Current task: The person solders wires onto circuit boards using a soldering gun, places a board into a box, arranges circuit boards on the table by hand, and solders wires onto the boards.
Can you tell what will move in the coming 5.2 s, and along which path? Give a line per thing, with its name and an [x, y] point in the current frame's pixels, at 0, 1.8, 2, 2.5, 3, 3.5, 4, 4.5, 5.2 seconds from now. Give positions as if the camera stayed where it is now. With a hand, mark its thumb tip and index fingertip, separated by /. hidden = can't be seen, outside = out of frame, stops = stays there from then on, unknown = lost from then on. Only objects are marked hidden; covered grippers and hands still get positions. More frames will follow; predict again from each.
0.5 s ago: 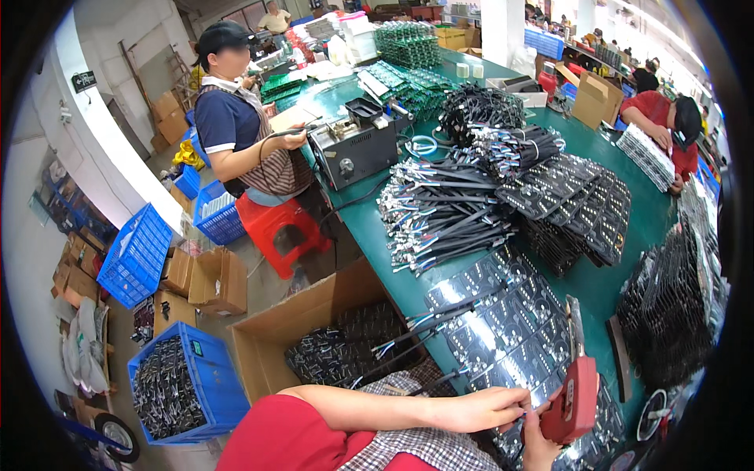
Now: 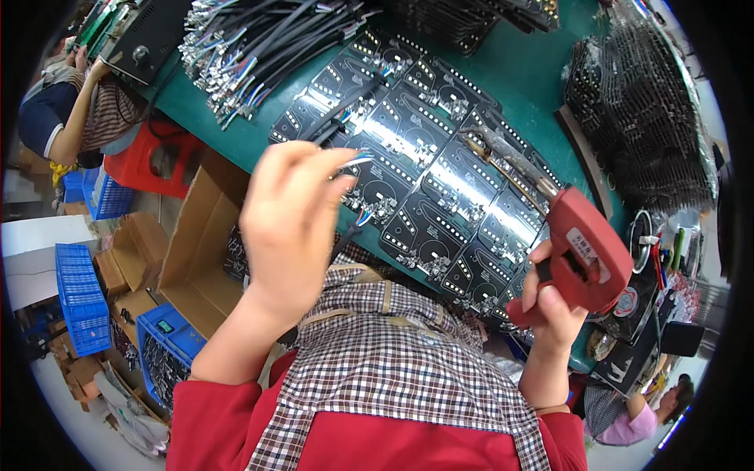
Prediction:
red soldering gun: [574, 241] [536, 250] [535, 259] [540, 252] [540, 257] [531, 262] [530, 270] [556, 251] [574, 189]
black cable with colored wire ends: [344, 165] [312, 230] [316, 236] [319, 236] [323, 239] [327, 243] [328, 244] [328, 240] [333, 239]
left hand: [336, 180]/[342, 160] [390, 215]/[403, 177] [391, 213]/[402, 178] [392, 213]/[404, 177] [394, 210]/[405, 181] [400, 202]/[404, 182] [399, 206]/[407, 182] [403, 198]/[406, 179] [347, 81]/[343, 57]
right hand: [540, 291]/[557, 232] [514, 279]/[514, 235] [502, 293]/[517, 242] [518, 283]/[521, 235] [512, 288]/[520, 240] [496, 296]/[509, 255] [495, 305]/[512, 260] [532, 284]/[539, 234] [565, 221]/[565, 186]

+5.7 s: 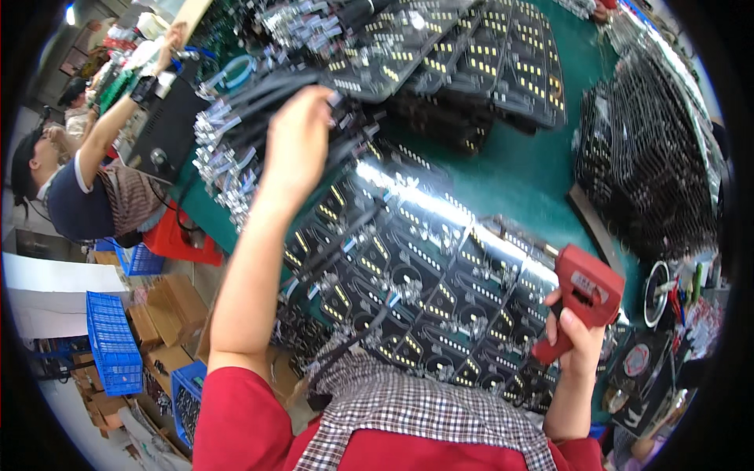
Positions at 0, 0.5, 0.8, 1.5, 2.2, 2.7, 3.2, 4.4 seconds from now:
red soldering gun: [580, 283] [567, 274] [552, 293] [543, 303] [539, 307] [549, 310] [541, 308] [545, 316]
black cable with colored wire ends: [320, 108] [335, 285] [337, 300] stops
left hand: [327, 112]/[329, 100] [415, 251]/[427, 233] [415, 272]/[428, 245] [413, 274]/[423, 248] [414, 273]/[423, 247] [414, 274]/[428, 247] stops
right hand: [564, 310]/[570, 271] [548, 304]/[550, 264] [530, 321]/[534, 281] [517, 338]/[529, 295] [508, 338]/[522, 294] [516, 347]/[532, 303] [512, 338]/[525, 294] [513, 345]/[525, 305]

